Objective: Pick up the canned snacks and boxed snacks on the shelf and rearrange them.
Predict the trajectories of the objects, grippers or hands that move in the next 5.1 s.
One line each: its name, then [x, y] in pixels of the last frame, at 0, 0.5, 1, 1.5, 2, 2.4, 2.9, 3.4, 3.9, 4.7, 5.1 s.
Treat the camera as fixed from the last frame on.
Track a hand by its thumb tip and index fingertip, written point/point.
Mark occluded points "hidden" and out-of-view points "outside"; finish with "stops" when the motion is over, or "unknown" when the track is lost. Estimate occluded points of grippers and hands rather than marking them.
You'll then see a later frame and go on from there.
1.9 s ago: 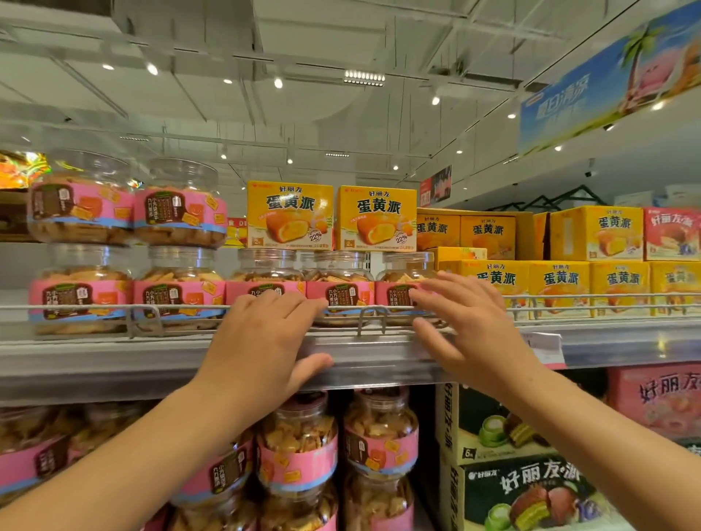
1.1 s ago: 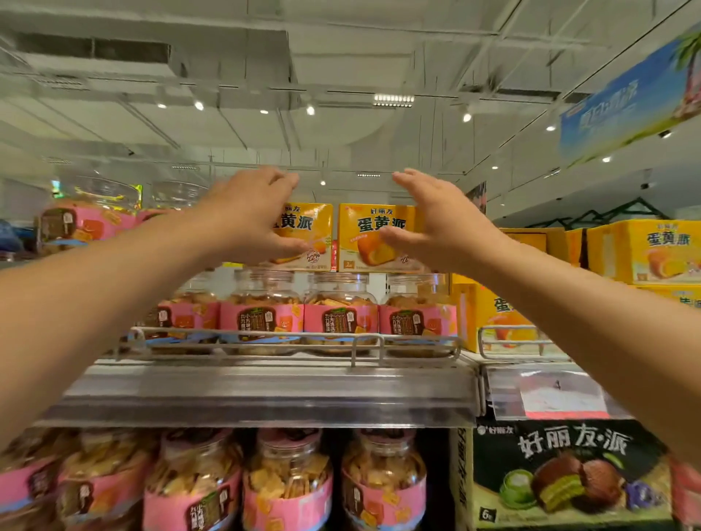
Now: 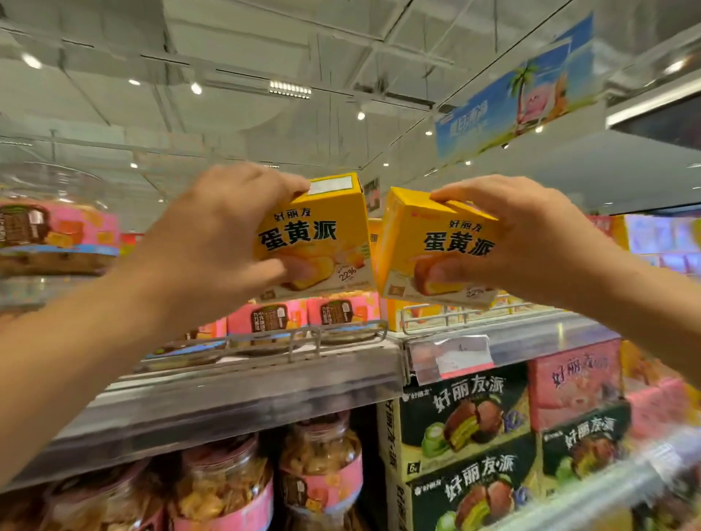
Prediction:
small yellow egg-yolk pie box: [312, 239] [470, 310] [518, 289] [391, 222] [409, 238] [396, 239] stops
small yellow egg-yolk pie box: [440, 250] [666, 342] [665, 306] [495, 212] [474, 231] [469, 237] [474, 236] stops
left hand: [305, 279]/[306, 192] [477, 350]/[480, 261] [551, 319]/[541, 244] [413, 239]/[411, 191] [443, 245]/[430, 212] [425, 247]/[418, 206] [465, 226]/[432, 171] [540, 327]/[505, 301] [589, 306]/[533, 290] [645, 295]/[598, 273] [580, 242]/[553, 204]
right hand: [435, 278]/[428, 197] [684, 368]/[635, 275] [688, 325]/[629, 261] [491, 223]/[472, 176] [469, 235]/[452, 204] [463, 244]/[447, 210] [468, 246]/[452, 201] [576, 306]/[552, 284] [610, 313]/[591, 285] [656, 284]/[634, 262] [598, 241]/[588, 207]

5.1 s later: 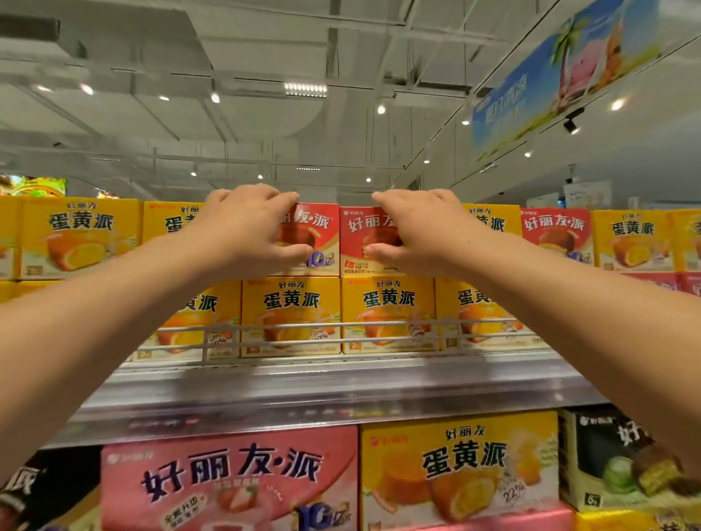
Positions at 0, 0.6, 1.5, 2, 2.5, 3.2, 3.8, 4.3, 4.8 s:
small red chocolate pie box: [378, 240] [386, 225] outside outside outside [646, 203] [631, 240] stops
small yellow egg-yolk pie box: [633, 240] [633, 240] [633, 240] [649, 237] outside [616, 241] [620, 256] [582, 260] [453, 220]
left hand: [316, 249]/[298, 188] [315, 246]/[301, 180] [667, 259]/[650, 204] [652, 256]/[637, 202] outside [633, 269]/[593, 187] [647, 281]/[588, 202] [582, 282]/[574, 204] [391, 239]/[355, 147]
right hand: [359, 247]/[371, 192] [377, 242]/[376, 181] outside outside outside [640, 205]/[612, 167] [617, 240]/[602, 225] [633, 236]/[589, 174] [468, 218]/[443, 168]

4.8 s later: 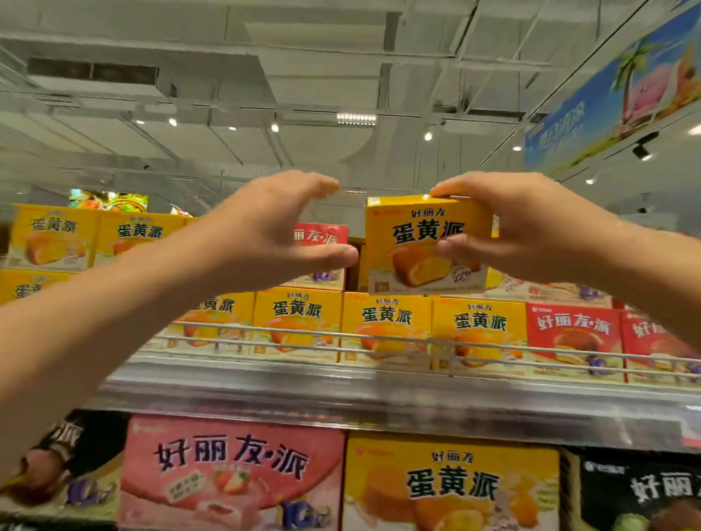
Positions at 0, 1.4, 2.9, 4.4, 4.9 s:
small red chocolate pie box: [312, 254] [302, 256] [665, 414] outside outside
small yellow egg-yolk pie box: [427, 244] [389, 255] [378, 257] stops
small yellow egg-yolk pie box: outside outside outside outside [662, 236]
left hand: [359, 257]/[347, 178] [291, 269]/[297, 218] [667, 345]/[631, 302] outside [695, 263]/[666, 167]
right hand: [438, 243]/[427, 197] [389, 247]/[394, 234] [693, 410]/[655, 333] outside outside

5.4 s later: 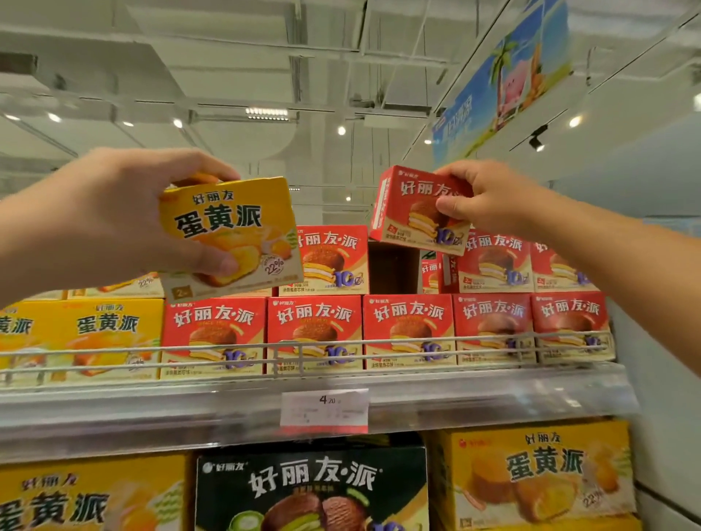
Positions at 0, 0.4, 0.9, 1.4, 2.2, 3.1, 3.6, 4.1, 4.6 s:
small red chocolate pie box: [423, 210] [410, 256] [410, 259] [400, 266] stops
small yellow egg-yolk pie box: [230, 240] [250, 252] [256, 271] [310, 310] outside outside outside outside outside
left hand: [230, 266]/[229, 180] [260, 290]/[286, 189] [267, 309]/[292, 215] [324, 351]/[330, 243] outside outside outside outside outside
right hand: [430, 200]/[424, 185] [410, 243]/[402, 231] [407, 249]/[398, 233] [324, 288]/[310, 240] outside outside outside outside/[21, 244] outside

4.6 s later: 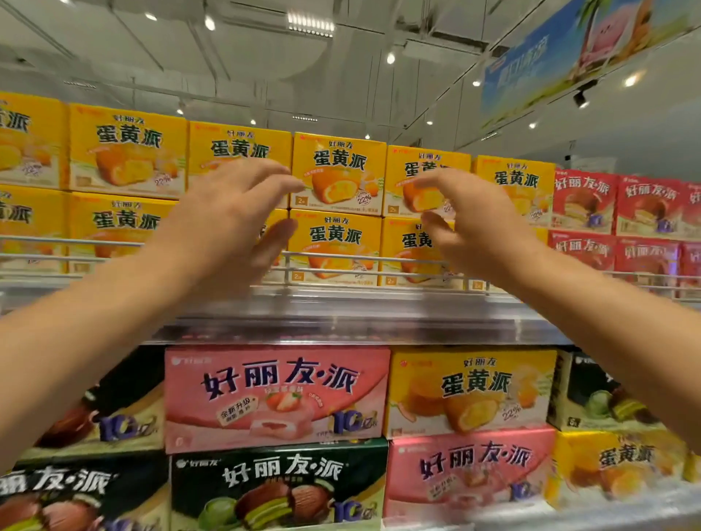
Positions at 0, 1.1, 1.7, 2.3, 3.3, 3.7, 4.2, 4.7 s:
large pink strawberry pie box: [277, 396] [288, 392] [275, 396] [327, 516] outside outside outside outside
left hand: [287, 218]/[294, 181] [281, 422]/[253, 346] [256, 418]/[247, 368] outside/[194, 423] outside [511, 424]/[462, 360] [443, 406]/[432, 366] [445, 397]/[394, 364]
right hand: [424, 215]/[411, 182] [451, 315]/[439, 289] [433, 362]/[426, 311] [412, 526]/[427, 417] outside outside outside outside

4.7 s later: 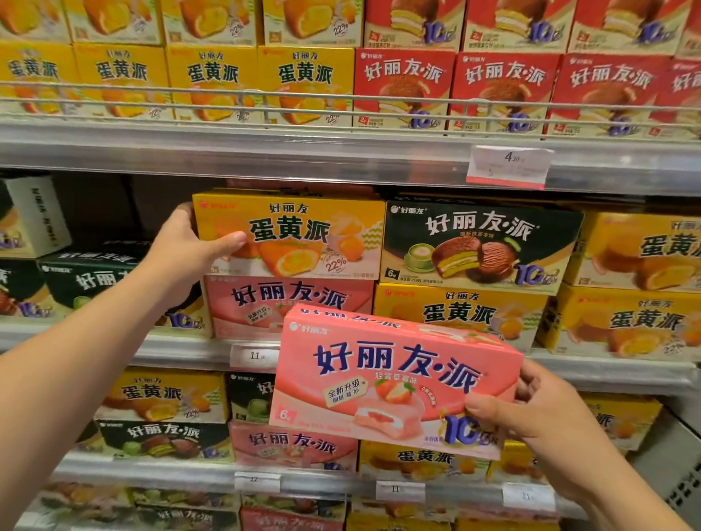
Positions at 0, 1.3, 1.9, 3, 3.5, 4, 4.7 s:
large pink strawberry pie box: [394, 381] [280, 233] [311, 231] [301, 226] stops
large yellow egg-yolk pie box: [290, 235] [135, 373] [164, 364] [176, 371] [175, 362] [268, 415] outside
left hand: [245, 235]/[218, 209] [54, 369]/[55, 313] [87, 358]/[89, 307] [107, 362]/[100, 310] [107, 356]/[96, 307] [186, 399]/[189, 343] outside/[499, 440]
right hand: [466, 413]/[470, 358] [304, 257]/[316, 224] [332, 247]/[351, 215] [302, 275]/[318, 187] [308, 273]/[323, 186] [286, 453]/[370, 391] outside/[654, 454]

